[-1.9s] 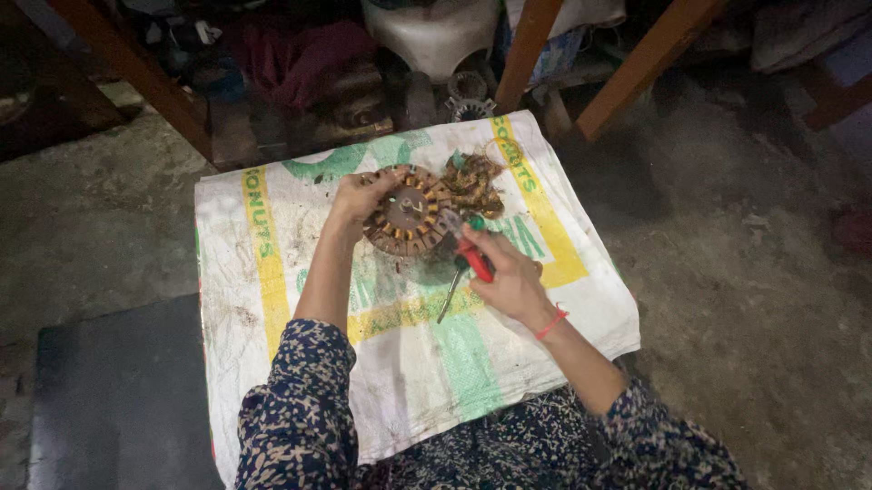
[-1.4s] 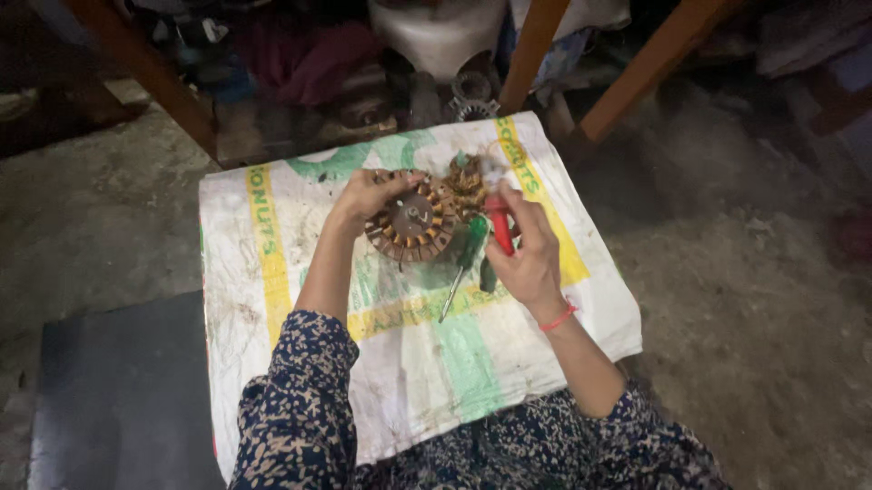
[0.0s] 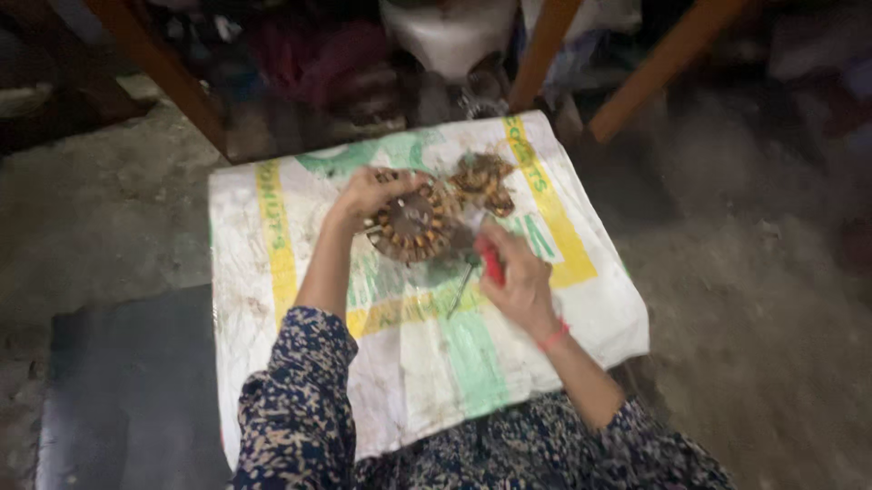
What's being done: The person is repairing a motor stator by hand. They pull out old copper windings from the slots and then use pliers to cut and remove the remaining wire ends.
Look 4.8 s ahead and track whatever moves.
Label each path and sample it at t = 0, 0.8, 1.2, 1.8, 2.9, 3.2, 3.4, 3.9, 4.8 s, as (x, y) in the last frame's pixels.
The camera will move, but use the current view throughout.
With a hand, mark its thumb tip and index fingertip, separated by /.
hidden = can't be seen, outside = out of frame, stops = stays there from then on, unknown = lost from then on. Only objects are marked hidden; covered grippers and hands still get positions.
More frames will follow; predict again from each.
round motor stator with copper windings: (410, 219) (403, 251) (421, 237) (425, 216) (420, 221) (417, 219) (419, 218) (413, 225) (415, 235)
red-handled cutting pliers: (485, 249) (521, 217) (514, 218) (511, 208) (493, 248) (475, 274) (496, 265) (471, 238) (486, 211)
left hand: (417, 183)/(412, 187) (397, 257)/(376, 240) (400, 213)/(397, 218) (403, 165)/(408, 182) (399, 173)/(405, 184) (396, 172)/(401, 186) (395, 175)/(403, 182) (405, 175)/(406, 193) (414, 187)/(412, 203)
right hand: (488, 269)/(484, 230) (508, 242)/(538, 207) (507, 240)/(530, 215) (510, 245)/(525, 198) (491, 278)/(505, 232) (481, 305)/(483, 257) (492, 294)/(518, 252) (480, 262)/(482, 211) (491, 240)/(497, 191)

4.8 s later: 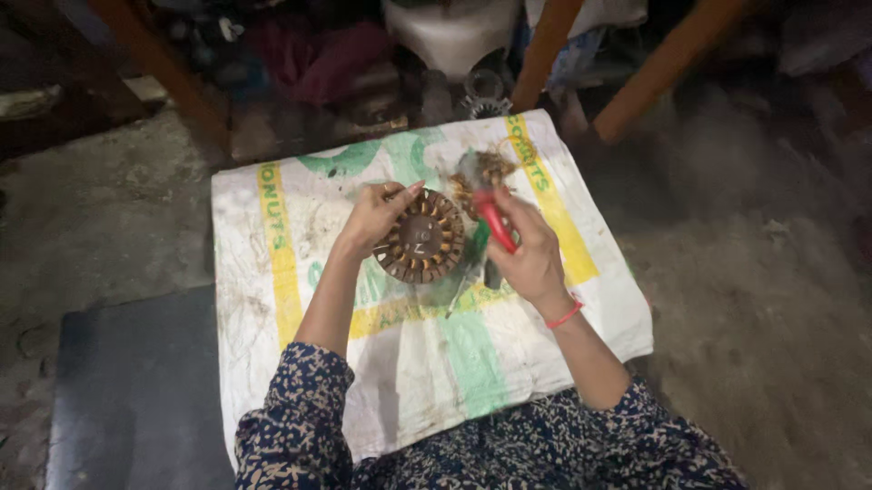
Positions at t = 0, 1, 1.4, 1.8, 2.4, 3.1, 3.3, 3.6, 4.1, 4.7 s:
round motor stator with copper windings: (418, 235) (421, 239) (420, 226) (424, 227) (426, 230) (430, 234) (431, 235) (437, 229) (428, 251) (437, 255)
red-handled cutting pliers: (489, 211) (502, 234) (497, 214) (505, 217) (501, 187) (516, 178) (529, 205) (527, 214) (532, 212) (532, 208)
left hand: (418, 187)/(416, 203) (414, 223)/(399, 223) (412, 203)/(402, 202) (421, 208)/(417, 203) (426, 209)/(417, 206) (438, 222)/(429, 213) (445, 226)/(414, 214) (437, 233)/(427, 214) (432, 245)/(380, 221) (447, 258)/(417, 205)
right hand: (495, 240)/(500, 190) (506, 264)/(520, 224) (493, 234)/(504, 219) (509, 235)/(516, 218) (506, 218)/(514, 196) (524, 208)/(529, 192) (532, 233)/(535, 212) (529, 243)/(535, 222) (532, 241)/(539, 222) (531, 235)/(548, 211)

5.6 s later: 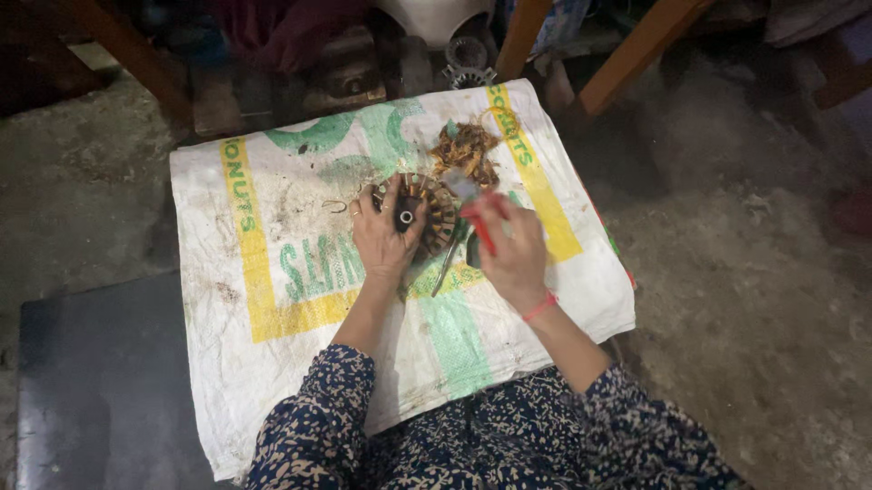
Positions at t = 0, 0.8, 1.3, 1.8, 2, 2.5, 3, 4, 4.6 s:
red-handled cutting pliers: (476, 210) (467, 231) (504, 207) (486, 210) (484, 196) (465, 224) (477, 225) (479, 206) (479, 202)
left hand: (424, 207)/(398, 176) (414, 208)/(392, 181) (427, 216)/(353, 184) (412, 217)/(394, 182) (412, 219)/(394, 183) (411, 221)/(392, 180) (418, 215)/(389, 177) (417, 222)/(374, 174) (415, 211)/(369, 170)
right hand: (486, 236)/(483, 198) (487, 257)/(463, 223) (497, 237)/(526, 198) (487, 233)/(500, 214) (479, 233)/(496, 203) (462, 243)/(456, 210) (477, 256)/(479, 214) (476, 238)/(500, 204) (477, 234)/(494, 199)

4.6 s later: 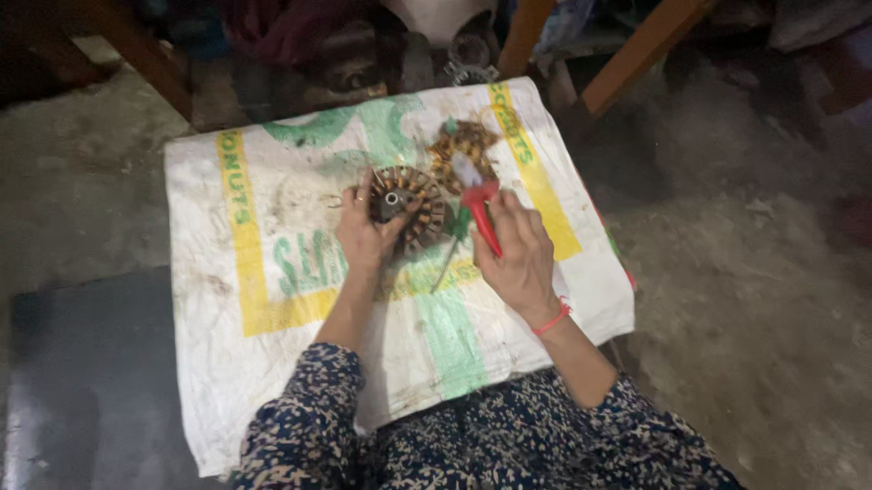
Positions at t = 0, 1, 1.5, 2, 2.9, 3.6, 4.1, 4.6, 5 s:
red-handled cutting pliers: (480, 201) (454, 220) (507, 198) (468, 201) (463, 231) (497, 227) (483, 182) (459, 220) (459, 240)
left hand: (415, 211)/(370, 169) (416, 216)/(373, 168) (430, 216)/(347, 199) (411, 223)/(371, 180) (406, 213)/(362, 179) (433, 209)/(356, 172) (403, 201)/(378, 186) (404, 197)/(377, 183) (402, 196)/(377, 176)
right hand: (477, 234)/(494, 199) (461, 248)/(469, 210) (501, 226)/(515, 198) (464, 229)/(480, 198) (461, 262)/(476, 213) (494, 256)/(498, 229) (480, 232)/(494, 194) (467, 259)/(467, 215) (469, 279)/(462, 241)

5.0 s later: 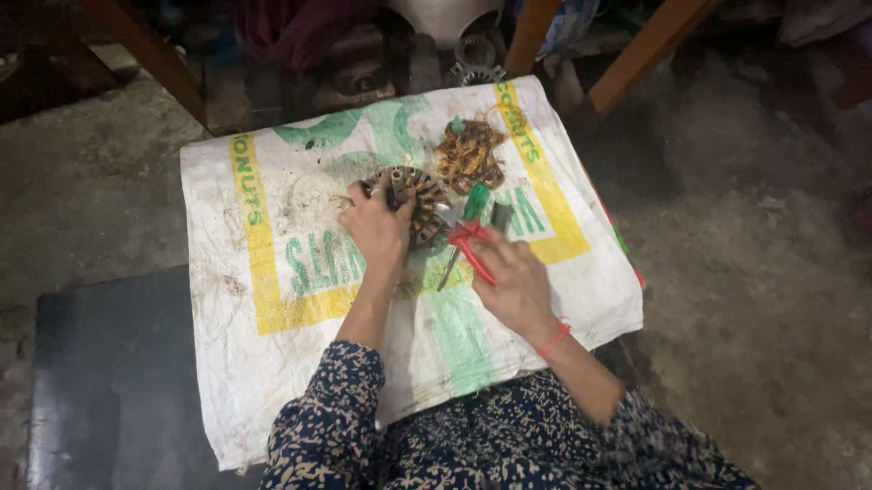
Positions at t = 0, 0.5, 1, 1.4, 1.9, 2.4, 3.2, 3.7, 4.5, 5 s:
round motor stator with copper windings: (406, 207) (404, 206) (395, 207) (397, 209) (413, 202) (422, 213) (422, 200) (426, 190) (435, 189) (434, 189)
red-handled cutting pliers: (466, 240) (450, 263) (529, 195) (532, 200) (529, 198) (531, 197) (526, 193) (526, 193) (540, 191) (552, 193)
left hand: (409, 196)/(385, 177) (406, 196)/(379, 189) (442, 239)/(342, 193) (422, 227)/(394, 187) (405, 197)/(403, 172) (411, 209)/(401, 185) (411, 205)/(403, 180) (412, 207)/(404, 178) (415, 208)/(409, 171) (418, 215)/(410, 166)
right hand: (476, 278)/(469, 240) (473, 303)/(459, 267) (505, 222)/(523, 198) (498, 209)/(508, 198) (493, 213)/(502, 201) (495, 210)/(503, 199) (501, 211)/(521, 194) (504, 216)/(527, 195) (518, 191)/(532, 181) (523, 195)/(544, 188)

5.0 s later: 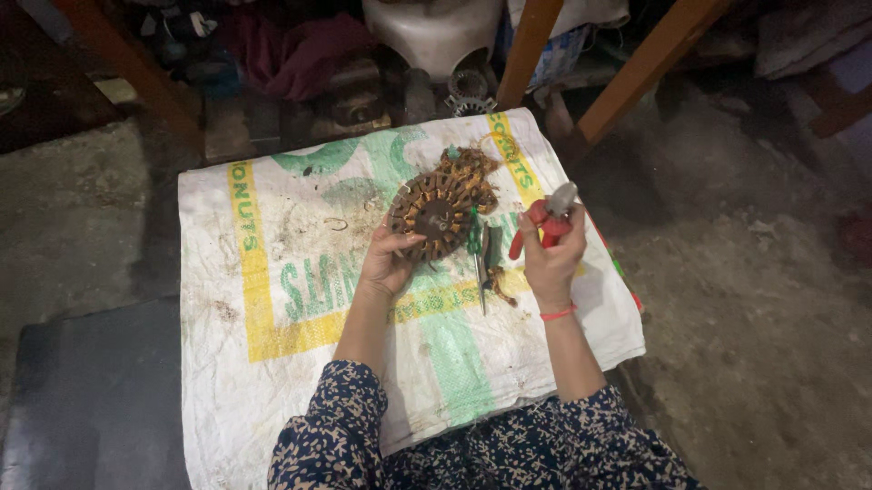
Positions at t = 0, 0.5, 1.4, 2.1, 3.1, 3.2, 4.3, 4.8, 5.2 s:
red-handled cutting pliers: (548, 219) (539, 218) (508, 234) (464, 245) (472, 240) stops
right hand: (519, 221)/(540, 214) (512, 217)/(519, 218) (491, 254)/(495, 223) (471, 274)/(455, 244) (483, 264)/(461, 238) (483, 263)/(462, 237) (486, 260)/(467, 245) (484, 262)/(471, 248) (467, 258)/(466, 258)

